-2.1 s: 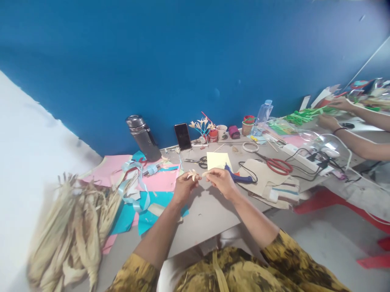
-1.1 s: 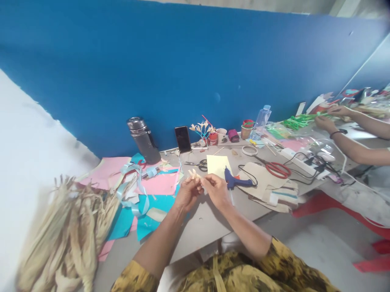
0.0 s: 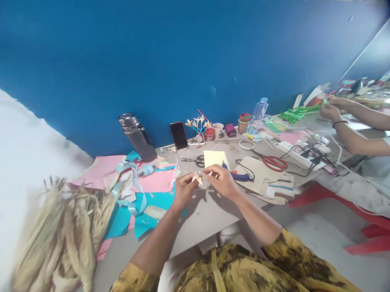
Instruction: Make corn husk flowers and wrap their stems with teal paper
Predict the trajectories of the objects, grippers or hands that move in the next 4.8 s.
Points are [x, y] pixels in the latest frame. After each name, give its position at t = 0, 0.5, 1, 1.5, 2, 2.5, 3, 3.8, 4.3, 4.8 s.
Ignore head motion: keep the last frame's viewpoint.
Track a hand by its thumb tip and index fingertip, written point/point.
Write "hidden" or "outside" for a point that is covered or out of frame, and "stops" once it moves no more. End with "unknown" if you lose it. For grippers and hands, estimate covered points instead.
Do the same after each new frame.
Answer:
left hand: [200, 178]/[201, 180] [206, 183]/[205, 179] [198, 177]/[194, 174] [201, 180]/[197, 173] [200, 178]/[197, 177] [194, 173]/[196, 178] [198, 181]/[200, 183] [197, 179]/[195, 178] [196, 177]/[194, 177] [198, 176]/[197, 181]
right hand: [208, 177]/[203, 173] [202, 178]/[203, 178] [201, 178]/[201, 176] [203, 178]/[202, 180] [200, 178]/[202, 181] [205, 174]/[202, 177] [206, 177]/[201, 179] [271, 163]/[271, 165] unknown

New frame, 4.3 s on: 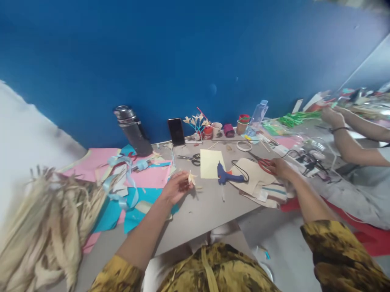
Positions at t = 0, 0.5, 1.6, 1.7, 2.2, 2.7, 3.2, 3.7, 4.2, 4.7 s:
corn husk flower: [191, 178] [194, 182] [187, 173] [186, 172] [184, 172] [176, 169] [175, 168] [183, 172] stops
black-handled scissors: [193, 159] [193, 159] [193, 159] [193, 159] [191, 159] [189, 156] [199, 152] [206, 169] [202, 170] [205, 168]
left hand: [190, 175]/[187, 175] [192, 174]/[191, 179] [185, 169]/[184, 173] [184, 168]/[182, 172] [181, 169]/[180, 172] [176, 166]/[174, 171] [173, 164]/[172, 169] [179, 169]/[179, 175] stops

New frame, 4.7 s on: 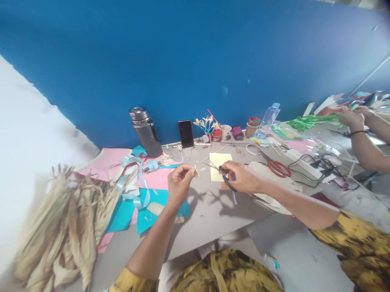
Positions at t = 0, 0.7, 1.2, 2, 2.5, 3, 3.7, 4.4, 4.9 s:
black-handled scissors: [222, 171] [215, 175] [215, 176] [213, 177] [214, 178] [215, 178] stops
left hand: [194, 170]/[193, 175] [195, 169]/[195, 172] [199, 176]/[196, 172] [196, 174]/[190, 172] [196, 174]/[189, 171] [198, 173]/[189, 172] stops
right hand: [218, 187]/[222, 177] [212, 187]/[224, 177] [212, 188]/[223, 177] [210, 191]/[222, 180] [212, 190]/[225, 182] [212, 189]/[225, 184] [211, 189]/[226, 185] [212, 195]/[227, 189] [211, 192]/[228, 189]

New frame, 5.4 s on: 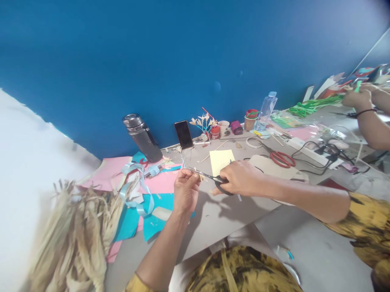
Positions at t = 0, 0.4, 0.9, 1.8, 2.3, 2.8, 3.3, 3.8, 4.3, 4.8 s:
corn husk flower: [199, 174] [201, 177] [202, 178] [208, 181] [205, 180] [204, 179] [206, 174] [208, 171] [199, 166] [201, 168]
black-handled scissors: [216, 179] [218, 178] [217, 179] [211, 166] [247, 147] [253, 151] [251, 153] [253, 155] stops
corn husk petal: hidden hidden hidden hidden hidden hidden hidden hidden [211, 190] [215, 177]
left hand: [200, 175]/[191, 176] [201, 176]/[194, 177] [201, 175]/[194, 177] [209, 180]/[200, 179] [204, 180]/[202, 171] [203, 179]/[201, 171] [202, 175]/[200, 175] [208, 178]/[203, 176] [197, 171]/[194, 171] [200, 174]/[196, 173]
right hand: [211, 188]/[231, 187] [213, 189]/[233, 187] [210, 189]/[230, 188] [210, 180]/[210, 174] [248, 154]/[252, 153] [255, 157]/[258, 152] [253, 160]/[256, 155] [257, 153]/[257, 154] [219, 195]/[211, 193] [213, 180]/[215, 182]

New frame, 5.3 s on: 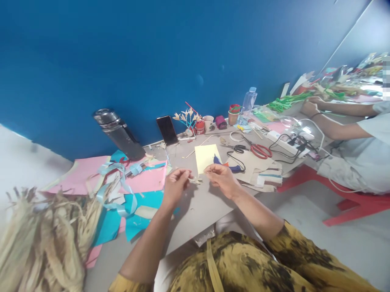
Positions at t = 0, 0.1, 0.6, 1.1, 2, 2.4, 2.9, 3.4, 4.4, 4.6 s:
blue hot glue gun: [223, 165] [223, 165] [223, 165] [223, 165] [222, 165] [232, 159] [235, 165] [235, 166] [237, 164] [235, 162]
corn husk petal: [207, 170] [204, 176] [202, 183] [200, 177] [198, 171] [205, 167] [209, 165] [209, 167] stops
left hand: [190, 172]/[190, 173] [195, 173]/[200, 180] [201, 182]/[197, 189] [204, 183]/[200, 182] [200, 175]/[199, 177] [206, 170]/[204, 171] [208, 169]/[207, 169] [208, 170]/[209, 171] [212, 168]/[208, 171] [213, 169]/[210, 172]
right hand: [205, 174]/[205, 173] [203, 178]/[203, 177] [206, 177]/[204, 186] [204, 179]/[204, 184] [227, 170]/[222, 165] [230, 171]/[230, 166] [231, 181]/[233, 176] [229, 182]/[233, 177] [228, 179]/[236, 179] [227, 177]/[235, 177]

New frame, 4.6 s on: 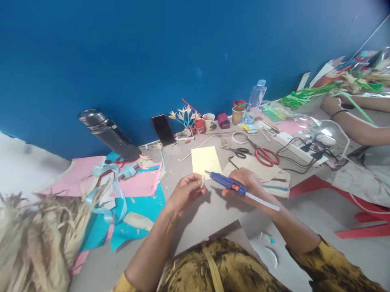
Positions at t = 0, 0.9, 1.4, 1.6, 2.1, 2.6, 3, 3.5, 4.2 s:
corn husk flower: hidden hidden [190, 194] [190, 194] [192, 190] [193, 188] [182, 179] [167, 182] [182, 183]
blue hot glue gun: [227, 182] [226, 177] [220, 176] [207, 190] [207, 190] [207, 190] [207, 190] [207, 190] hidden
corn husk petal: [203, 181] [202, 182] [159, 177] [177, 187] [190, 192] [220, 175] [213, 175] [188, 177] [182, 188]
left hand: [205, 182]/[202, 184] [204, 183]/[201, 186] [162, 181]/[158, 183] [179, 191]/[176, 193] [185, 199]/[187, 197] [187, 191]/[187, 193] [184, 187]/[181, 190] [167, 192]/[166, 193] [178, 191]/[178, 192]
right hand: [221, 191]/[232, 189] [224, 180]/[233, 181] [228, 176]/[224, 168] [216, 179]/[211, 177] [196, 192]/[190, 194] [224, 174]/[224, 174] [216, 172]/[217, 172] [190, 177]/[193, 175] [189, 189]/[189, 190]

